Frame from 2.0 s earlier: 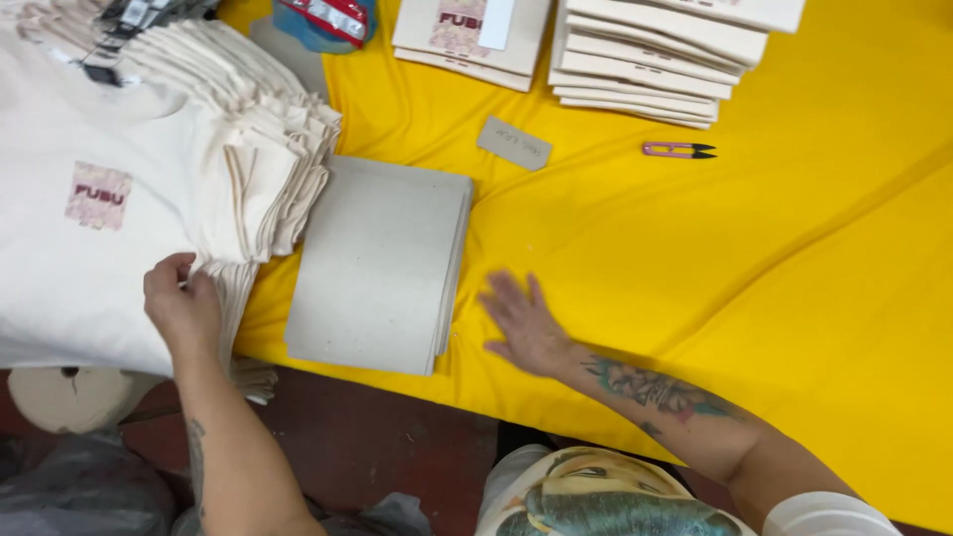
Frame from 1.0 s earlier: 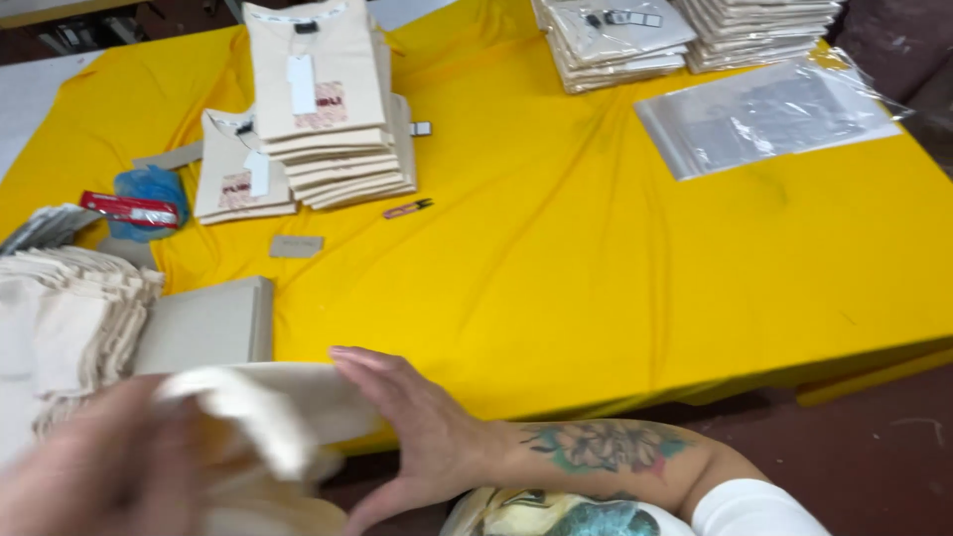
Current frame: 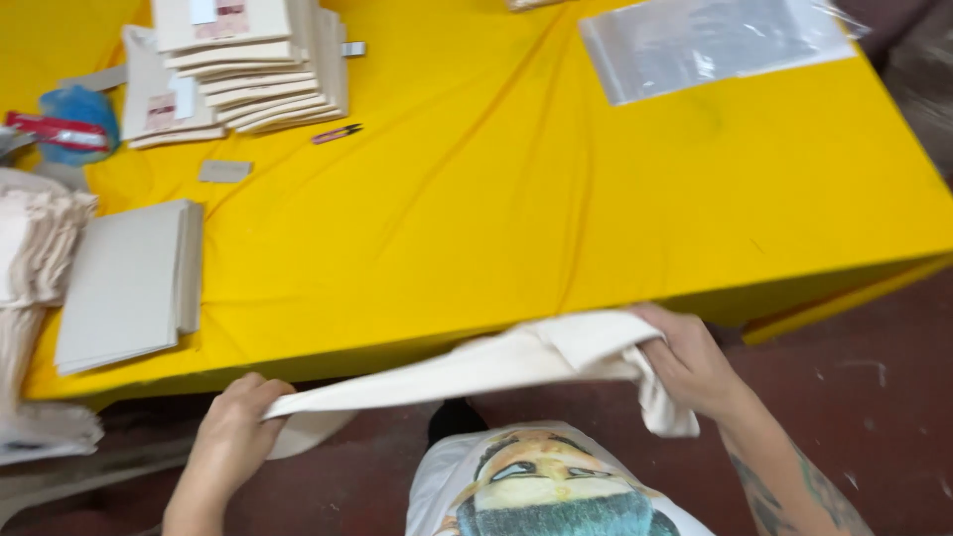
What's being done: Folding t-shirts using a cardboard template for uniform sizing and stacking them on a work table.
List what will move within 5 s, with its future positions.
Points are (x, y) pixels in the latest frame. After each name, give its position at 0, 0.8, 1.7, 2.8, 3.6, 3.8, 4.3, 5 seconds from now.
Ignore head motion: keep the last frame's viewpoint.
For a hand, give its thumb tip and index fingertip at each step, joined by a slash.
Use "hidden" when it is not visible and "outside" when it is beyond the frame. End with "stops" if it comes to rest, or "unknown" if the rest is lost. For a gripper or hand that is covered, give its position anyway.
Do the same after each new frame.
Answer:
cream FUBU t-shirt: (499, 365) (388, 245) (391, 262) (382, 259) (376, 194) stops
grey cardboard template sheet: (122, 286) (122, 286) (122, 286) (122, 286) (111, 275) (112, 281) (377, 251) (478, 242)
left hand: (283, 409)/(298, 394) (244, 217)/(207, 206) (232, 242)/(241, 226) (251, 178)/(249, 171) (169, 278)/(159, 285) (156, 284)/(161, 288) (391, 317)/(395, 305) (494, 203)/(497, 192)
right hand: (643, 328)/(612, 316) (510, 168)/(538, 156) (511, 179)/(524, 171) (471, 128)/(476, 118) (439, 235)/(454, 206) (442, 236)/(454, 207) (449, 280)/(462, 273) (545, 300)/(565, 296)

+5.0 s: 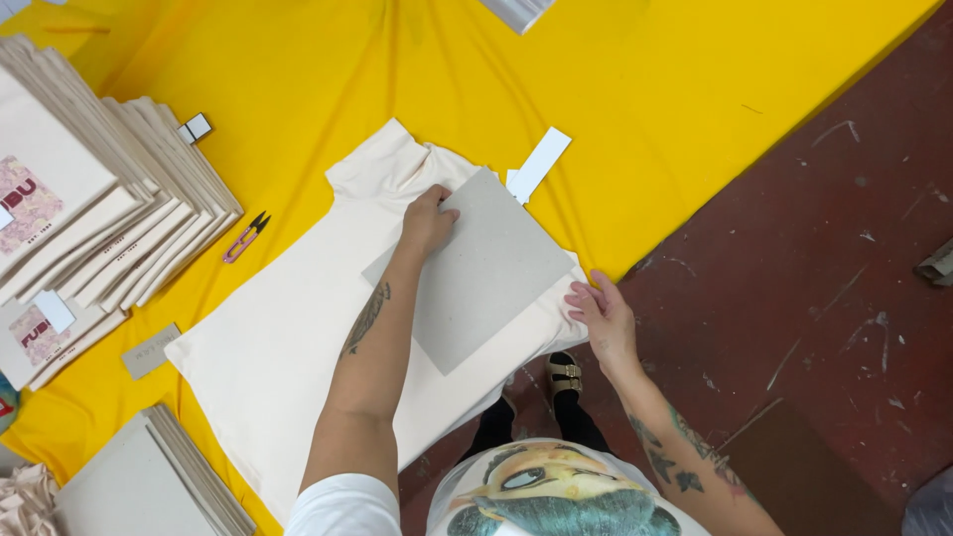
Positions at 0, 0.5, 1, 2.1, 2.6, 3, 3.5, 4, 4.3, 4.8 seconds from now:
cream FUBU t-shirt: (335, 298) (335, 298) (335, 298) (384, 349) (395, 357) (395, 360) (392, 356) (390, 352) (400, 355) (412, 355)
grey cardboard template sheet: (469, 268) (466, 272) (464, 273) (452, 343) stops
left hand: (456, 214)/(451, 199) (455, 213)/(454, 189) (459, 215)/(459, 192) (487, 294)/(491, 287) (374, 295)/(372, 279) (208, 370)/(214, 360) (228, 426)/(198, 414) (249, 390)/(242, 378) (303, 426)/(302, 414) (396, 361)/(394, 347)
right hand: (579, 295)/(592, 274) (457, 275)/(459, 235) (460, 276)/(460, 238) (491, 258)/(480, 238) (477, 266)/(488, 257) (483, 266)/(467, 257) (457, 273)/(460, 239) (457, 270)/(479, 232) (470, 263)/(485, 238) (493, 248)/(495, 235)

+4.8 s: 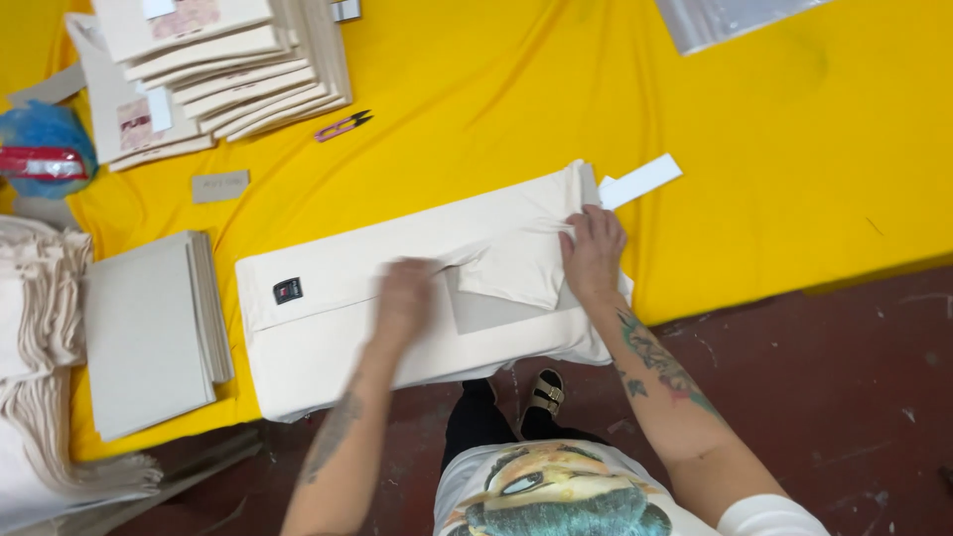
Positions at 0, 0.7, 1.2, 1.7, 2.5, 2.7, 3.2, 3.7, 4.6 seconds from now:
cream FUBU t-shirt: (444, 290) (438, 296) (439, 284) (431, 283) (421, 278) (425, 272) (429, 277) (407, 275) (398, 264)
left hand: (426, 290)/(430, 277) (532, 309)/(541, 311) (298, 305)/(299, 293) (358, 374)/(361, 359) (478, 269)/(500, 253) (478, 261)/(496, 237) (431, 347)/(421, 320) (243, 304)/(242, 300) (454, 278)/(462, 272)
right hand: (562, 232)/(570, 220) (563, 227)/(568, 213) (542, 256)/(567, 214) (565, 252)/(568, 230) (574, 247)/(563, 258) (561, 262)/(568, 248) (558, 245)/(570, 236) stops

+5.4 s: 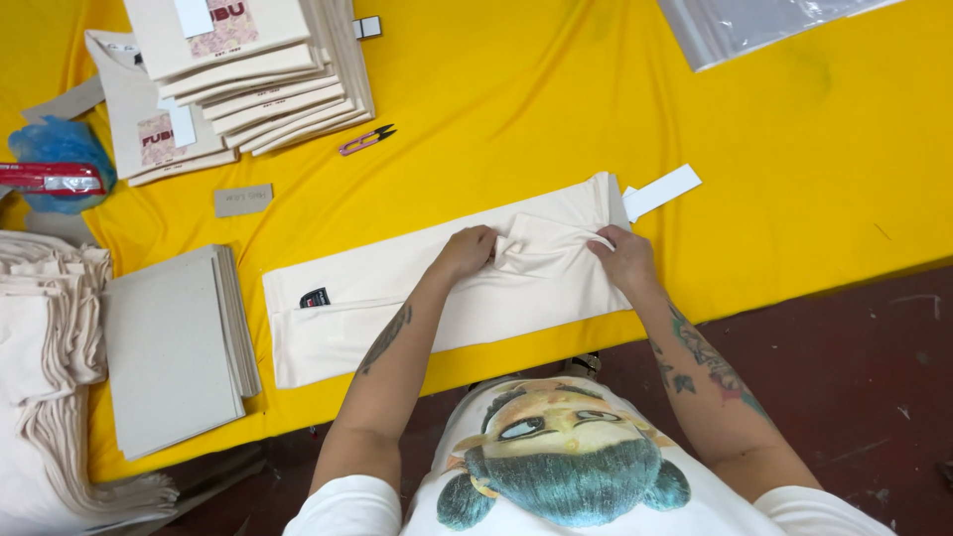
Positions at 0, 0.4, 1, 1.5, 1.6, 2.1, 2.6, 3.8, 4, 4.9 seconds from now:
cream FUBU t-shirt: (462, 283) (476, 284) (466, 275) (463, 280) (460, 278) (460, 280) (452, 290) (510, 264) (546, 245) (585, 247)
left hand: (502, 232)/(501, 241) (557, 238)/(566, 218) (581, 257)/(594, 252) (578, 245)/(570, 228) (573, 249)/(567, 239) (571, 238)/(569, 237) (339, 324)/(345, 298) (416, 257)/(421, 242) (602, 224)/(565, 222) (542, 297)/(534, 282)
right hand: (592, 243)/(597, 238) (586, 237)/(595, 233) (592, 229)/(598, 239) (592, 232)/(600, 240) (593, 231)/(600, 240) (564, 268)/(568, 262) (500, 306)/(507, 267) (496, 372)/(493, 312) (500, 373)/(493, 333) (696, 266)/(713, 270)

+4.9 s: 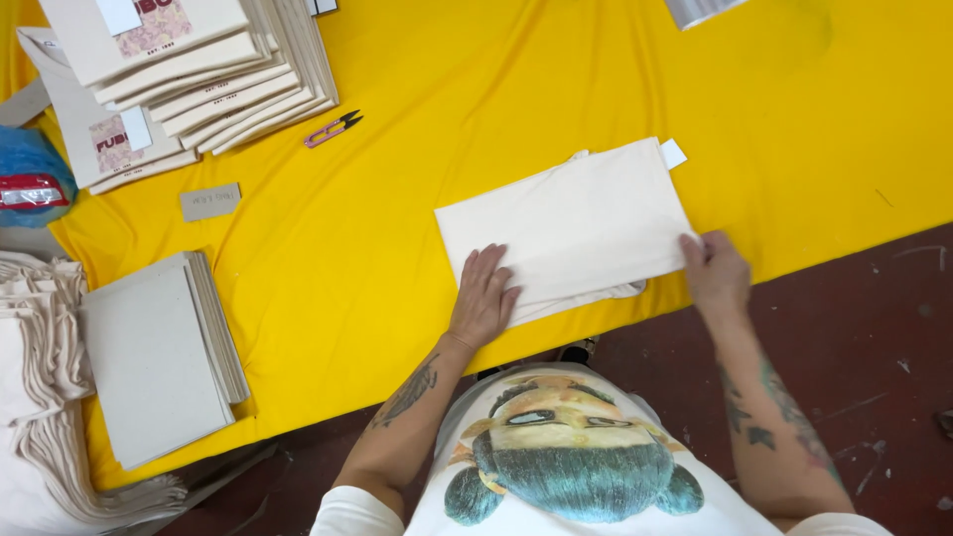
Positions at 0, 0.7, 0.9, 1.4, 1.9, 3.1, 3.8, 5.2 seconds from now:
cream FUBU t-shirt: (566, 231) (560, 232) (564, 240) (576, 222) (522, 242) (524, 257) (517, 241) (497, 246)
left hand: (520, 289)/(512, 273) (551, 333)/(562, 299) (493, 291)/(477, 261) (518, 229)/(511, 210) (432, 299)/(477, 296) (524, 159)/(519, 149) (600, 248)/(600, 250) (544, 190)/(525, 172)
right hand: (683, 244)/(701, 247) (632, 206)/(650, 175) (606, 228)/(620, 192) (614, 232)/(633, 197) (679, 220)/(659, 213) (599, 281)/(605, 271) (609, 262)/(609, 247) (560, 206)/(562, 163)

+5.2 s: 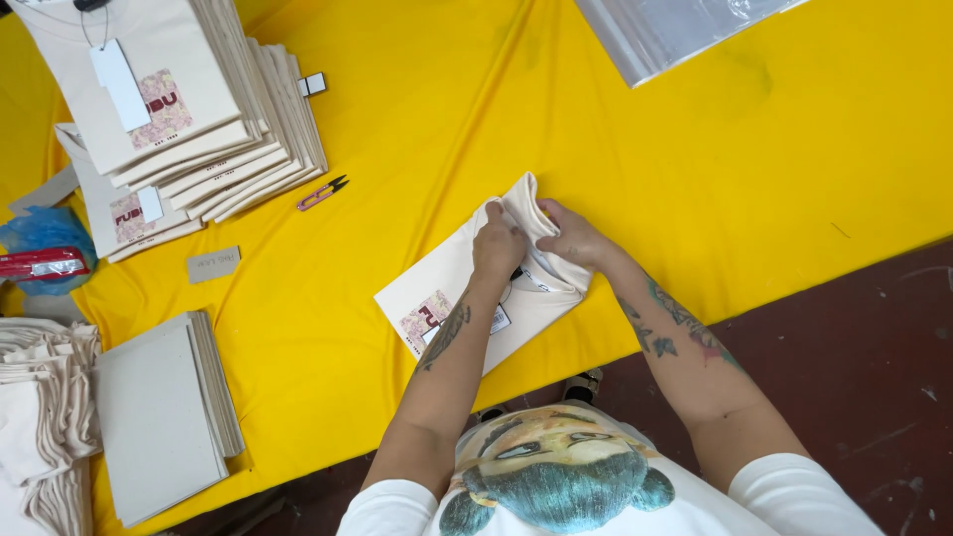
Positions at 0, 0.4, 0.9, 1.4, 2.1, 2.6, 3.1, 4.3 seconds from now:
left hand: (516, 229)/(499, 213) (484, 232)/(475, 210) (489, 229)/(485, 196) (515, 275)/(533, 263) (533, 282)/(541, 277) (541, 281)/(549, 279) (543, 288)/(546, 286) (495, 200)/(501, 203)
right hand: (531, 243)/(532, 203) (524, 249)/(514, 209) (484, 258)/(474, 233) (553, 259)/(550, 267) (555, 262)/(536, 266) (542, 325)/(530, 284) (539, 317)/(545, 300) (524, 281)/(531, 251)

